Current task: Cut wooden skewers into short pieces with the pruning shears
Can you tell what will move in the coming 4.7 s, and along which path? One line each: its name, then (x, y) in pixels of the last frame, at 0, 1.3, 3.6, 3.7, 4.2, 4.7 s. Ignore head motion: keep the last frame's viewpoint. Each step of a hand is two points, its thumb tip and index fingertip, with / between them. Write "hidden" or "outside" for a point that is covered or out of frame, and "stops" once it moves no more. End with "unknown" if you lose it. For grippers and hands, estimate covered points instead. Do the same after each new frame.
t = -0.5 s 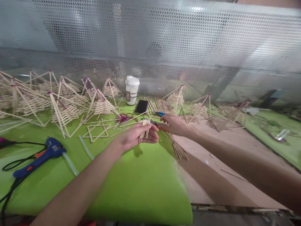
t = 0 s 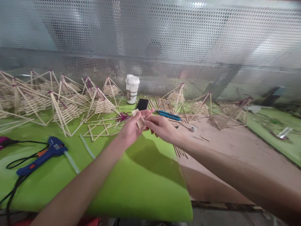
short skewer piece: hidden (150, 161) (143, 160) stops
left hand: (143, 112)/(150, 113) (145, 163)/(143, 166) unknown
right hand: (145, 122)/(148, 129) (175, 149)/(183, 157) (190, 152)/(189, 152) (188, 150)/(187, 149) (185, 146)/(178, 144) (180, 143)/(178, 144)

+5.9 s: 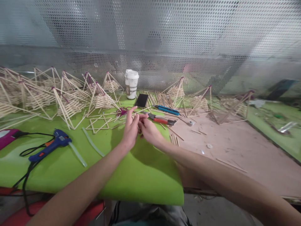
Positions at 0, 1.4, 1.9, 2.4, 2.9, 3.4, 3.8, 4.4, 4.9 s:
bundle of short skewer pieces: (140, 126) (184, 148) (179, 154) (197, 143) (200, 141) (200, 142) (198, 144) (197, 143) (196, 142)
left hand: (139, 114)/(138, 108) (147, 117)/(147, 110) (150, 122)/(149, 114) (183, 169)/(179, 157) (179, 165)/(179, 166) (188, 176)/(188, 173) (193, 181)/(188, 163) (194, 179)/(186, 165) (202, 190)/(193, 178)
right hand: (138, 122)/(136, 125) (185, 153)/(196, 169) (180, 155)/(196, 168) (195, 145)/(199, 156) (196, 143)/(199, 154) (197, 146)/(202, 158) (196, 148)/(201, 159) (195, 148)/(199, 158) (194, 146)/(197, 156)

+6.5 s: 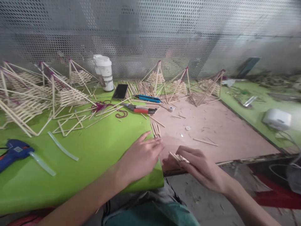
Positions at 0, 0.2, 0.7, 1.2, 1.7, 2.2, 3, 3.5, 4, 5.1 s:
bundle of short skewer pieces: (180, 158) (181, 158) (179, 149) (162, 142) (162, 142) (161, 141) (163, 150) (164, 151) (162, 151) (161, 150)
left hand: (158, 152)/(165, 149) (159, 150)/(164, 149) (158, 149)/(164, 146) (154, 142)/(158, 142) (158, 149)/(158, 144) (157, 147)/(158, 146) (163, 159)/(164, 145) (166, 175)/(166, 163) (164, 174)/(162, 163) (164, 176)/(166, 160)
right hand: (180, 161)/(182, 170) (180, 161)/(178, 167) (178, 152)/(180, 167) (170, 148)/(178, 157) (170, 147)/(176, 155) (164, 144)/(172, 152) (169, 143)/(172, 150) (166, 141)/(170, 149) (169, 148)/(169, 155) (169, 149)/(165, 150)

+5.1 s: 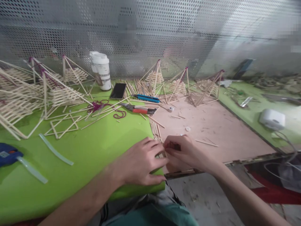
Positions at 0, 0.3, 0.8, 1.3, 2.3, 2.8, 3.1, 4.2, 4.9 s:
red-handled pruning shears: (139, 109) (139, 109) (139, 109) (137, 104) (161, 67) (157, 69) (145, 81) (137, 102) (137, 102)
single wooden skewer: hidden hidden hidden hidden hidden (133, 107) (117, 107) (100, 104) (102, 104)
left hand: (166, 180)/(166, 162) (168, 168)/(162, 162) (112, 99)/(115, 104) (108, 105)/(111, 106) (147, 101)/(149, 104) (134, 106)/(138, 102) (120, 106)/(117, 97) (101, 104)/(98, 95) (103, 104)/(100, 97)
right hand: (169, 151)/(166, 152) (169, 126)/(168, 131) (149, 92)/(148, 92) (143, 108)/(147, 105) (152, 67)/(163, 79) (151, 77)/(155, 81) (144, 88)/(147, 91) (147, 104)/(147, 104) (147, 102)/(148, 104)

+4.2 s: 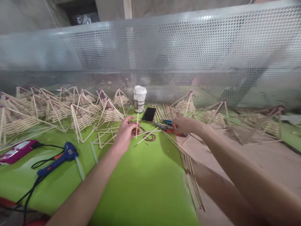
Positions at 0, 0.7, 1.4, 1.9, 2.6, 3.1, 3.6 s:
single wooden skewer: (137, 126) (138, 126) (137, 120) (147, 127) (153, 106) (166, 98) (157, 121)
clear plastic set square: hidden hidden hidden hidden (133, 129) (146, 121) (150, 131)
left hand: (138, 126)/(136, 119) (139, 126)/(138, 120) (142, 123)/(137, 114) (149, 128)/(149, 123) (136, 134)/(134, 130) (144, 124)/(143, 123) (141, 121)/(144, 128)
right hand: (178, 132)/(177, 131) (178, 130)/(178, 131) (188, 117)/(189, 120) unknown

